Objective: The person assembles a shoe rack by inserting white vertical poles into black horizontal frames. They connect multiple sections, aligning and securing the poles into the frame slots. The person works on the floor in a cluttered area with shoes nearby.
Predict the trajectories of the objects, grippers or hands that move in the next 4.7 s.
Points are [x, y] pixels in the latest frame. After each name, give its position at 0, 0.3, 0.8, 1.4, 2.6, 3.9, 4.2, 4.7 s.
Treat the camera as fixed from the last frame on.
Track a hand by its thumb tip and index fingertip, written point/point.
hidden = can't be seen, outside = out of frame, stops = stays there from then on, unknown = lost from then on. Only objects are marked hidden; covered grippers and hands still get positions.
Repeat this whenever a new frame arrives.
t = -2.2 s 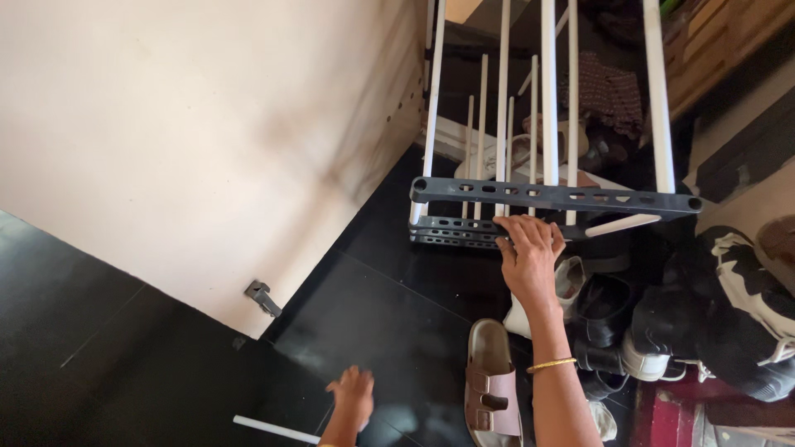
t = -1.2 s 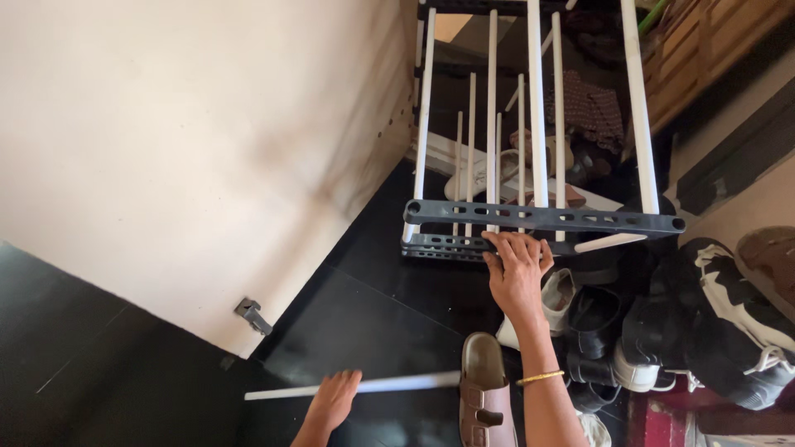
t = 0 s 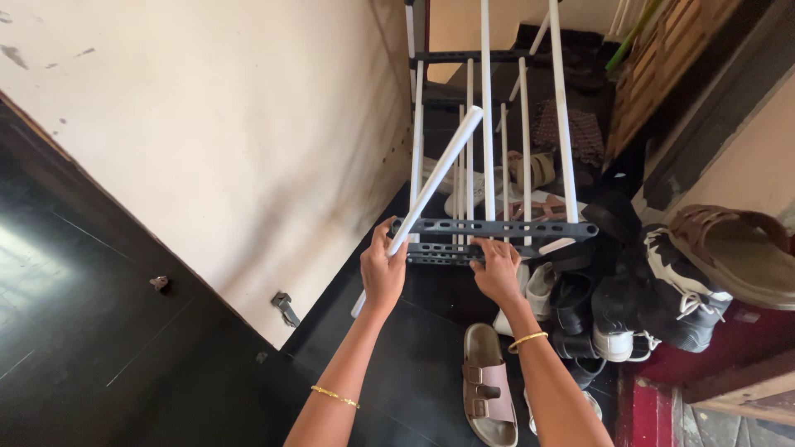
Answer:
white plastic pole: [416, 209] [384, 236] [326, 281] [269, 300] [255, 316] [266, 313] [272, 308] [281, 312]
black and white shoe rack: [491, 143] [491, 145] [476, 166] [459, 211] [437, 232] [409, 224] stops
left hand: [405, 236]/[395, 220] [399, 249]/[406, 244] [371, 249]/[369, 254] [301, 281]/[302, 283] [303, 308]/[305, 299] [308, 314]/[311, 306] [312, 317]/[315, 307] [322, 318]/[326, 309]
right hand: [472, 266]/[473, 243] [457, 283]/[462, 262] [559, 227]/[578, 207] [485, 245]/[485, 232] [428, 347]/[425, 347] [488, 271]/[490, 273] [485, 269]/[486, 274] [481, 268]/[482, 273]

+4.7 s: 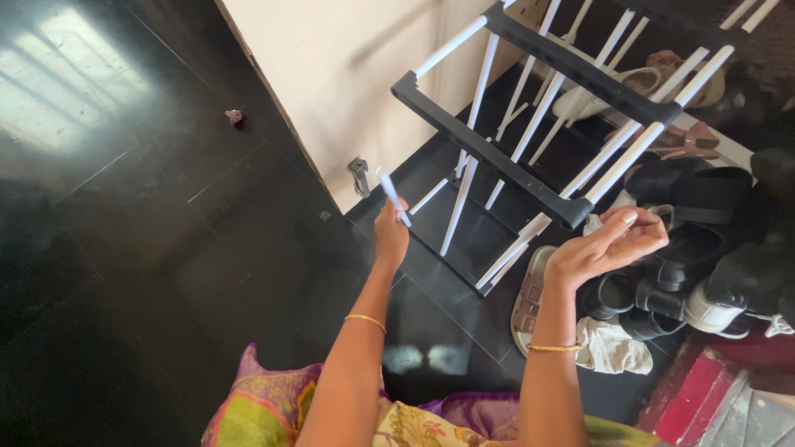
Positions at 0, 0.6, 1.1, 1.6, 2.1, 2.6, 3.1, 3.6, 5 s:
white plastic pole: [394, 196] [400, 168] [417, 159] [409, 135] [410, 140] [404, 141] [401, 144] [400, 147] [408, 149]
left hand: [397, 211]/[404, 203] [398, 202]/[403, 191] [406, 203]/[412, 186] [410, 125]/[413, 127] [413, 121]/[420, 124] [399, 116]/[409, 114] [398, 118]/[415, 117] [399, 122]/[404, 115] [421, 127]/[424, 129]
right hand: [635, 212]/[630, 218] [433, 159]/[442, 128] [409, 104]/[428, 75] [411, 94]/[416, 111] [404, 95]/[408, 115] [406, 98]/[414, 106] [413, 100]/[416, 119] [420, 107]/[421, 108] [424, 109]/[426, 109]

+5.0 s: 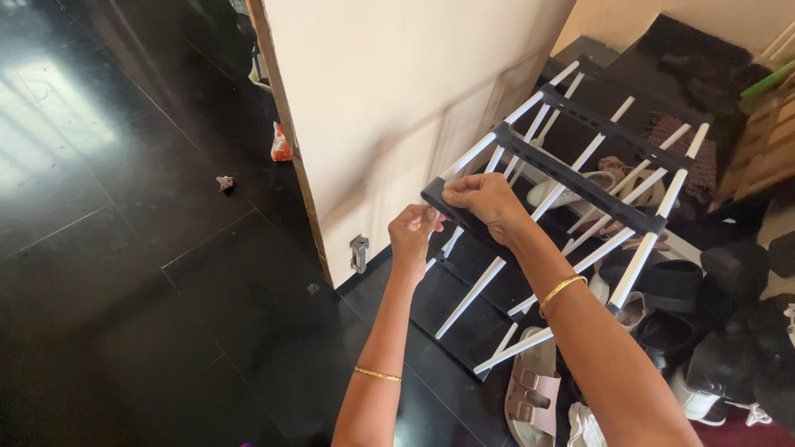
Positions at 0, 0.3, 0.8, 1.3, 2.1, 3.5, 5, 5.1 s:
white plastic pole: [424, 228] [424, 231] [423, 236] [424, 238] [425, 237] [437, 264] [451, 258] [450, 257]
black and white shoe rack: [556, 217] [557, 217] [559, 219] [556, 223] [553, 220] [563, 220] [562, 203] [558, 199]
left hand: [437, 210]/[439, 211] [439, 212]/[440, 215] [440, 218]/[440, 222] [437, 220]/[437, 223] [443, 216]/[444, 218] [493, 185]/[463, 145] [530, 139]/[521, 118] [525, 138]/[516, 118]
right hand: [446, 196]/[446, 195] [446, 200]/[446, 200] [447, 204]/[444, 207] [437, 217]/[451, 210] [446, 219]/[454, 199] [530, 260]/[533, 222] [608, 180]/[610, 157] [604, 178]/[609, 157]

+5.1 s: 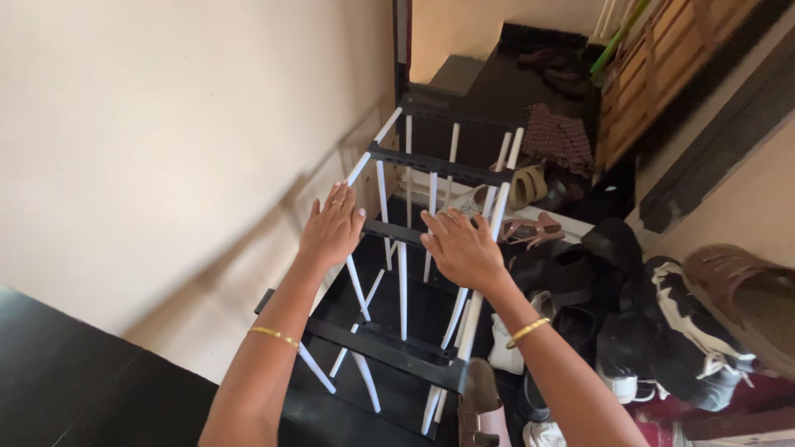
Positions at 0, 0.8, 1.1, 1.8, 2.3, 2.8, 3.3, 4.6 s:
white plastic pole: [313, 365] [255, 392] [244, 394] [222, 397] [210, 386] [213, 397] [212, 378] hidden
black and white shoe rack: [405, 264] [383, 317] [358, 340] [354, 308] [353, 308] [349, 305] [352, 290] [356, 305]
left hand: [359, 215]/[349, 194] [354, 373]/[322, 402] [285, 405]/[257, 431] [373, 199]/[347, 181] [367, 201]/[343, 183] [448, 213]/[420, 191] [455, 226]/[437, 214] outside/[361, 416]
right hand: [427, 241]/[430, 214] [400, 296]/[412, 284] [364, 322]/[362, 314] [410, 248]/[414, 216] [408, 256]/[408, 220] [486, 181]/[484, 165] [482, 193]/[487, 172] [489, 202]/[504, 176]

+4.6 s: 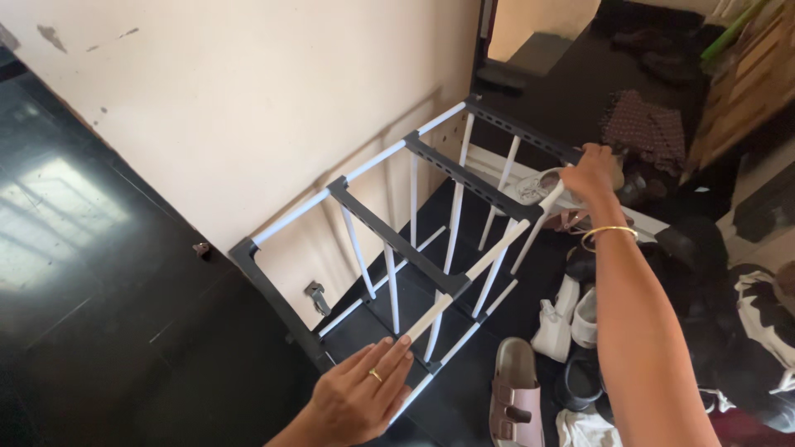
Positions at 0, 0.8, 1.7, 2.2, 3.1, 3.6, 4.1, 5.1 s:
white plastic pole: hidden [289, 320] [291, 312] [290, 309] [314, 248] [347, 150] [357, 142] [357, 130]
black and white shoe rack: [410, 255] [417, 258] [420, 261] [422, 261] [448, 248] [481, 234] [446, 230] [421, 217]
left hand: [406, 383]/[404, 353] [399, 369]/[400, 337] [402, 351]/[400, 334] [347, 342]/[344, 320] [349, 391]/[373, 391] [305, 370]/[306, 354] [298, 327]/[291, 311] [355, 254]/[338, 246]
right hand: [566, 173]/[588, 147] [540, 201]/[558, 175] [480, 275]/[469, 269] [437, 302]/[436, 285] [523, 160]/[513, 164] [673, 133]/[652, 153] [592, 169]/[582, 178] [476, 256]/[480, 253]

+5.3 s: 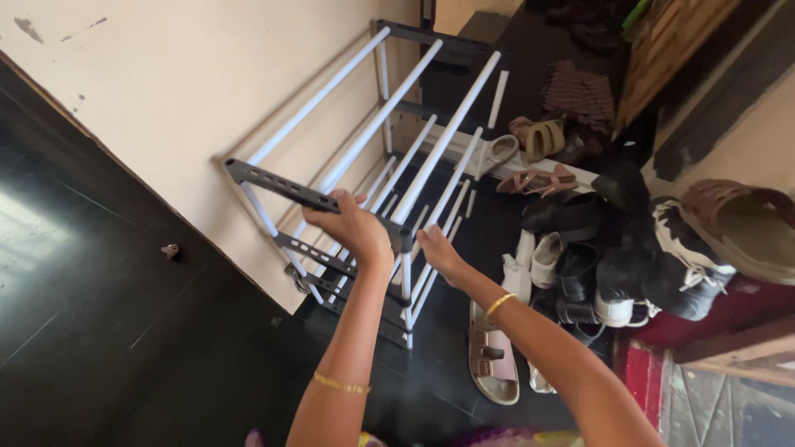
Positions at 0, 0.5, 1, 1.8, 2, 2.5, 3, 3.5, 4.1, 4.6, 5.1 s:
white plastic pole: [319, 97] [316, 92] [331, 73] stops
white cloth: [542, 377] [542, 377] [542, 377] [542, 377] [577, 368] [561, 358] [549, 369] [576, 321] [536, 397] [538, 394] [593, 285]
pink strap sandal: [493, 354] [493, 354] [493, 354] [493, 354] [493, 354] [493, 354] [493, 354] [493, 354] [501, 346] [496, 356] [511, 274]
left hand: [340, 192]/[320, 191] [328, 183]/[300, 192] [341, 240]/[320, 244] [521, 310]/[511, 292] [520, 301]/[515, 283] [522, 302]/[518, 285] [515, 313]/[511, 302] [517, 301]/[514, 291] [511, 302]/[507, 292] [506, 304]/[501, 298] [522, 288]/[510, 300]
right hand: [420, 228]/[422, 237] [433, 248]/[428, 257] [555, 284]/[544, 288] [563, 375]/[556, 358] [564, 377]/[558, 356] [589, 318]/[584, 319] [544, 391]/[551, 353] [605, 311]/[601, 308] [508, 365]/[512, 323] [503, 368]/[504, 344] [540, 301]/[532, 289]

